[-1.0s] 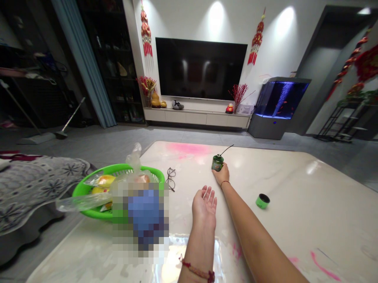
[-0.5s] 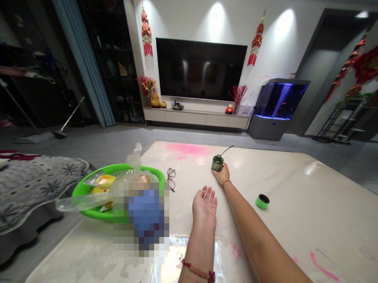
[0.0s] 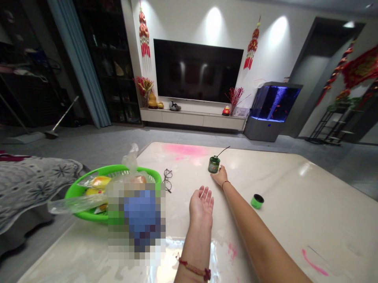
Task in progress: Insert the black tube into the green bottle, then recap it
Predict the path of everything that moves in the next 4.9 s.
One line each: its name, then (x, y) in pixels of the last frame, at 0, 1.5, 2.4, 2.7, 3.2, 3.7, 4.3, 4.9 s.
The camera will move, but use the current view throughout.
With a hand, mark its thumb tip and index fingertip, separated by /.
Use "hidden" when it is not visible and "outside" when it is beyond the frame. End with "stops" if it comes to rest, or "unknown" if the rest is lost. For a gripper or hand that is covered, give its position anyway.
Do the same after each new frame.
thin black tube: (220, 154) (220, 154) (215, 150) (220, 140) (236, 183) (240, 209) stops
left hand: (204, 191)/(203, 188) (216, 192)/(217, 187) (215, 188)/(213, 195) (212, 187)/(211, 195) (210, 187)/(210, 195) (212, 188)/(211, 195) stops

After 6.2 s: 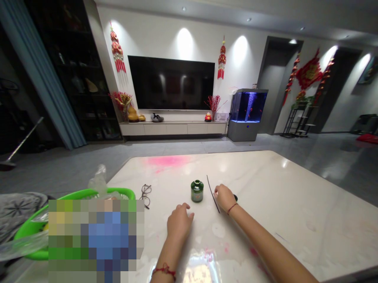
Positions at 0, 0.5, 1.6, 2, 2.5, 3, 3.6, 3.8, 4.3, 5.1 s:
green glass bottle: (197, 191) (197, 191) (205, 201) (206, 202) stops
shiny green bottle cap: (235, 198) (228, 195) (214, 185) (213, 186) (213, 187) (211, 187) stops
left hand: (191, 214)/(190, 209) (201, 200)/(188, 187) (208, 210)/(201, 196) stops
right hand: (217, 193)/(217, 194) (228, 199)/(227, 193) (207, 190)/(204, 182) (209, 194)/(207, 179) (207, 196)/(206, 186) (207, 196)/(205, 190) (209, 194)/(214, 178) (211, 191)/(212, 179) (213, 189)/(212, 179) (219, 181)/(216, 176)

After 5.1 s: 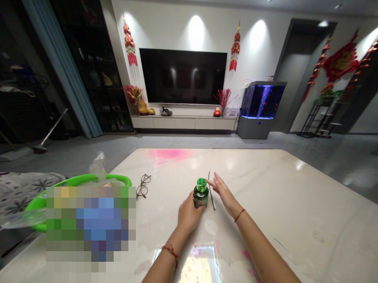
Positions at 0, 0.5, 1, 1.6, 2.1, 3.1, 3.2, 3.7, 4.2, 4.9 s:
left hand: (202, 208)/(198, 191) (202, 208)/(199, 192) (202, 207)/(199, 193) (193, 208)/(193, 196) (192, 210)/(194, 199) (186, 199)/(179, 218) (188, 199)/(180, 218) (195, 202)/(189, 220) (179, 189)/(182, 217) (190, 192)/(191, 191)
right hand: (214, 178)/(213, 172) (221, 176)/(219, 173) (204, 193)/(203, 179) (203, 204)/(203, 191) (211, 193)/(211, 195) (217, 204)/(219, 216) (216, 203)/(217, 216) (213, 203)/(218, 213) (231, 186)/(229, 210) (211, 198)/(210, 200)

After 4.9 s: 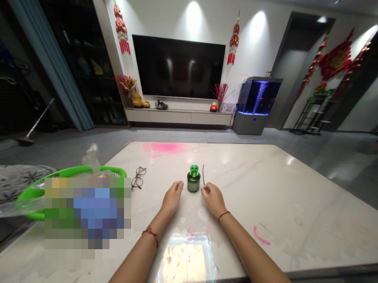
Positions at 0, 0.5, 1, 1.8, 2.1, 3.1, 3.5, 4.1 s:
green glass bottle: (193, 183) (193, 184) (192, 186) (192, 197) (193, 202) (194, 207) (193, 202) (193, 200)
shiny green bottle cap: (194, 171) (194, 171) (193, 173) (193, 182) (194, 186) (195, 191) (195, 190) (197, 188)
left hand: (183, 183)/(185, 183) (183, 180)/(189, 179) (183, 180)/(190, 181) (175, 180)/(189, 191) (176, 181)/(189, 193) (190, 196)/(191, 198) (199, 215)/(199, 194) (200, 210)/(199, 194)
right hand: (203, 189)/(203, 191) (197, 192)/(197, 179) unknown

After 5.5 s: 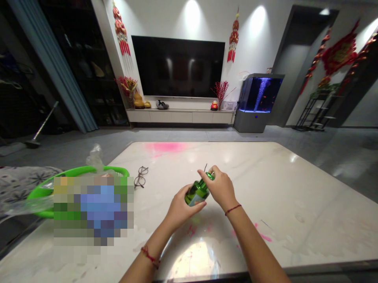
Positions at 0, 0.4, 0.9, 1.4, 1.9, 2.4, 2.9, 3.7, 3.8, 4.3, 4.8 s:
green glass bottle: (196, 194) (198, 196) (197, 195) (190, 192) (186, 188) (189, 189) (191, 190) (191, 193) (191, 195) (191, 192) (189, 191)
shiny green bottle cap: (208, 178) (208, 177) (208, 178) (199, 180) (192, 175) (197, 177) (198, 177) (200, 177) (200, 178) (196, 176) (195, 176)
left hand: (205, 203)/(198, 187) (206, 205)/(202, 192) (205, 204)/(201, 190) (198, 198)/(193, 184) (195, 193)/(188, 182) (197, 196)/(191, 183) (198, 196)/(191, 183) (199, 199)/(196, 186) (199, 200)/(198, 188) (198, 197)/(194, 186) (198, 195)/(189, 185)
right hand: (199, 172)/(208, 178) (201, 173)/(206, 177) (203, 175)/(204, 178) (194, 183)/(200, 172) (202, 181)/(205, 171) (197, 178)/(200, 175) (196, 179)/(199, 171) (196, 181)/(201, 174) (197, 181)/(201, 173) (200, 179)/(200, 171) (192, 182)/(194, 180)

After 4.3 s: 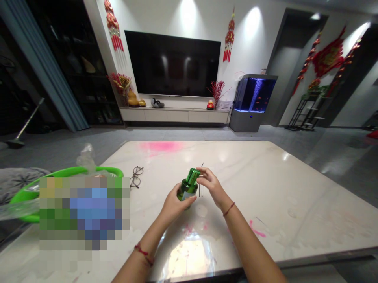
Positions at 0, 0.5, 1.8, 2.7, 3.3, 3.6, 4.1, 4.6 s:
right hand: (197, 179)/(197, 171) (188, 182)/(191, 180) (188, 183)/(195, 182) (193, 180)/(194, 179) (190, 183)/(197, 183) (192, 182)/(194, 178) (191, 181)/(191, 178) (189, 184)/(196, 185)

